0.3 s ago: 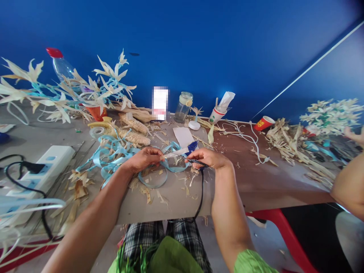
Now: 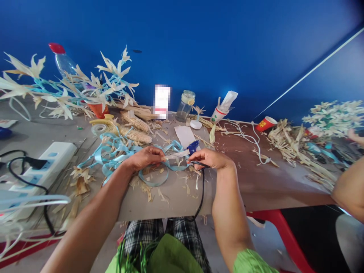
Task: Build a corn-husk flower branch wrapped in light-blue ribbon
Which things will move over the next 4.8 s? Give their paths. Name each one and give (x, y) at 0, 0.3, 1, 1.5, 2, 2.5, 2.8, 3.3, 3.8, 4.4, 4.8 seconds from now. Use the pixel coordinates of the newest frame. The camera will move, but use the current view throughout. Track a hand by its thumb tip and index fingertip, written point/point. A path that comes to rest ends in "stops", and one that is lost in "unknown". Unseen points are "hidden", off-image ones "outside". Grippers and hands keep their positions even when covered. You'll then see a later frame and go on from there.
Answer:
black-handled scissors: (196, 162) (194, 164) (172, 144) (168, 148) (168, 146) (169, 146) (169, 147) (171, 148) (170, 152) (166, 153) (158, 157)
pale corn-husk petal: (172, 156) (170, 159) (156, 131) (160, 132) (160, 133) (161, 133) (160, 133) (158, 131) (156, 130) stops
left hand: (166, 160)/(165, 163) (165, 162)/(165, 165) (157, 138)/(156, 139) (160, 140)/(159, 141) (160, 140)/(159, 142) (161, 140)/(161, 141) (160, 140)/(160, 141) (159, 139)/(156, 138) (158, 138)/(155, 138) stops
right hand: (193, 167)/(187, 164) (193, 167)/(187, 164) (164, 149)/(165, 145) (159, 154)/(160, 146) (159, 152)/(159, 146) (161, 151)/(160, 146) (161, 149)/(161, 146) (169, 153)/(172, 146) (169, 161)/(172, 150) (167, 157)/(169, 156) (189, 153)/(194, 148)

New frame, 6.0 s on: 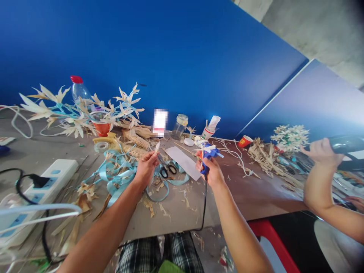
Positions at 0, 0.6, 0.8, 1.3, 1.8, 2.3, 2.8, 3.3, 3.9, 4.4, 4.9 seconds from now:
blue hot glue gun: (208, 155) (179, 166) (179, 166) (180, 164) (180, 164) (179, 165) (180, 165) (181, 165) (180, 165) (181, 166) (187, 159)
right hand: (203, 159)/(199, 155) (174, 174)/(173, 171) (174, 173)/(172, 171) (174, 171)/(172, 171) (175, 171)/(172, 173) (174, 172)/(172, 173) (175, 172)/(172, 173) (177, 171)/(173, 174) (175, 171)/(173, 172) (175, 172)/(173, 173) (184, 164)/(187, 161)

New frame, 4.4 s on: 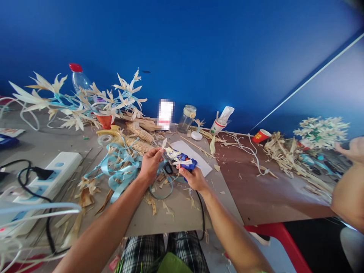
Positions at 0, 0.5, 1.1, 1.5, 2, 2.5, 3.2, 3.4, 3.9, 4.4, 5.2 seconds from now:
blue hot glue gun: (186, 162) (193, 155) (196, 161) stops
pale corn-husk petal: (164, 143) (165, 144) (167, 144) (169, 146) (171, 149) stops
left hand: (164, 149)/(165, 151) (166, 150)/(165, 150) (167, 151)/(166, 151) (169, 152)/(169, 153) (172, 155)/(170, 156) (173, 155)/(172, 157) (171, 153)/(171, 155) (172, 153)/(171, 156) (172, 154)/(172, 157) (171, 155)/(169, 159) (171, 153)/(171, 157)
right hand: (180, 169)/(177, 169) (189, 160)/(194, 157) (174, 153)/(172, 151) (171, 152)/(169, 152) (171, 153)/(171, 153) (172, 153)/(174, 154) (174, 153)/(174, 151) (173, 153)/(173, 151) (172, 152)/(172, 153) (171, 153)/(168, 151) (173, 151)/(172, 154)

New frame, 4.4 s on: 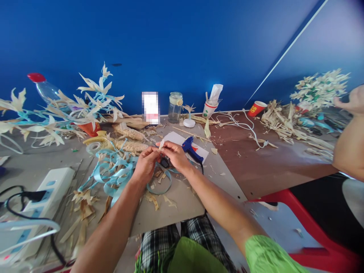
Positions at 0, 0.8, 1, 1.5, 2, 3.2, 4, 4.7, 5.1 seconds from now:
pale corn-husk petal: (162, 144) (162, 144) (161, 144) (158, 143) (160, 143) (158, 142) (155, 142) (153, 142) (158, 143)
right hand: (160, 149)/(158, 147) (161, 146)/(162, 150) (159, 149)/(159, 146) (165, 145)/(163, 142) (161, 148)/(161, 147) unknown

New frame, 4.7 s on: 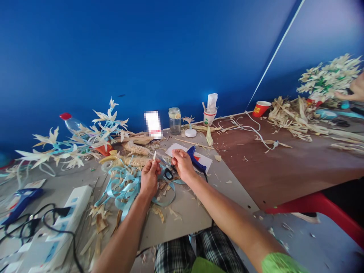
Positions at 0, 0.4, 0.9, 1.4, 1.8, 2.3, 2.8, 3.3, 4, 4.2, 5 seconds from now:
pale corn-husk petal: (155, 156) (160, 157) (157, 157) (160, 156) (165, 159) (167, 159) (163, 156) (151, 153) (148, 154) (150, 154) (152, 154)
left hand: (157, 160)/(160, 162) (161, 162)/(162, 165) (161, 162)/(160, 166) (162, 162)/(163, 164) (167, 165)/(167, 166) (168, 165)/(168, 166) (164, 163)/(163, 162) (154, 160)/(153, 159) stops
right hand: (172, 150)/(175, 155) (172, 149)/(171, 159) (170, 151)/(171, 160) (165, 156)/(165, 160) (166, 156)/(167, 160) (169, 155)/(169, 158) (175, 150)/(175, 151) (174, 149)/(174, 151) (165, 164)/(165, 159) (163, 166)/(165, 162) (174, 151)/(173, 147)

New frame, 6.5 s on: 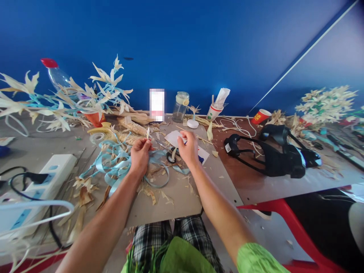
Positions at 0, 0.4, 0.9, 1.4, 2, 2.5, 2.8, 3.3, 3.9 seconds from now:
pale corn-husk petal: (148, 133) (152, 134) (151, 135) (153, 136) (155, 137) (155, 136) (155, 137) (159, 138) (159, 137)
pale corn-husk offcut: (173, 153) (174, 153) (182, 140) (180, 140) (178, 145) (176, 149) (175, 151) (165, 138) (165, 133)
left hand: (151, 141)/(150, 142) (155, 142)/(153, 143) (155, 142)/(153, 143) (156, 142)/(154, 144) (157, 144)/(156, 145) (156, 143)/(157, 145) (157, 143)/(157, 146) (160, 145)/(160, 145) (161, 145)/(159, 145)
right hand: (179, 137)/(179, 134) (175, 144)/(176, 146) (191, 130)/(186, 136) (176, 140)/(176, 135) (176, 154)/(173, 153) (178, 160)/(179, 158) (183, 152)/(182, 154) (168, 145)/(168, 146) (167, 140)/(165, 140)

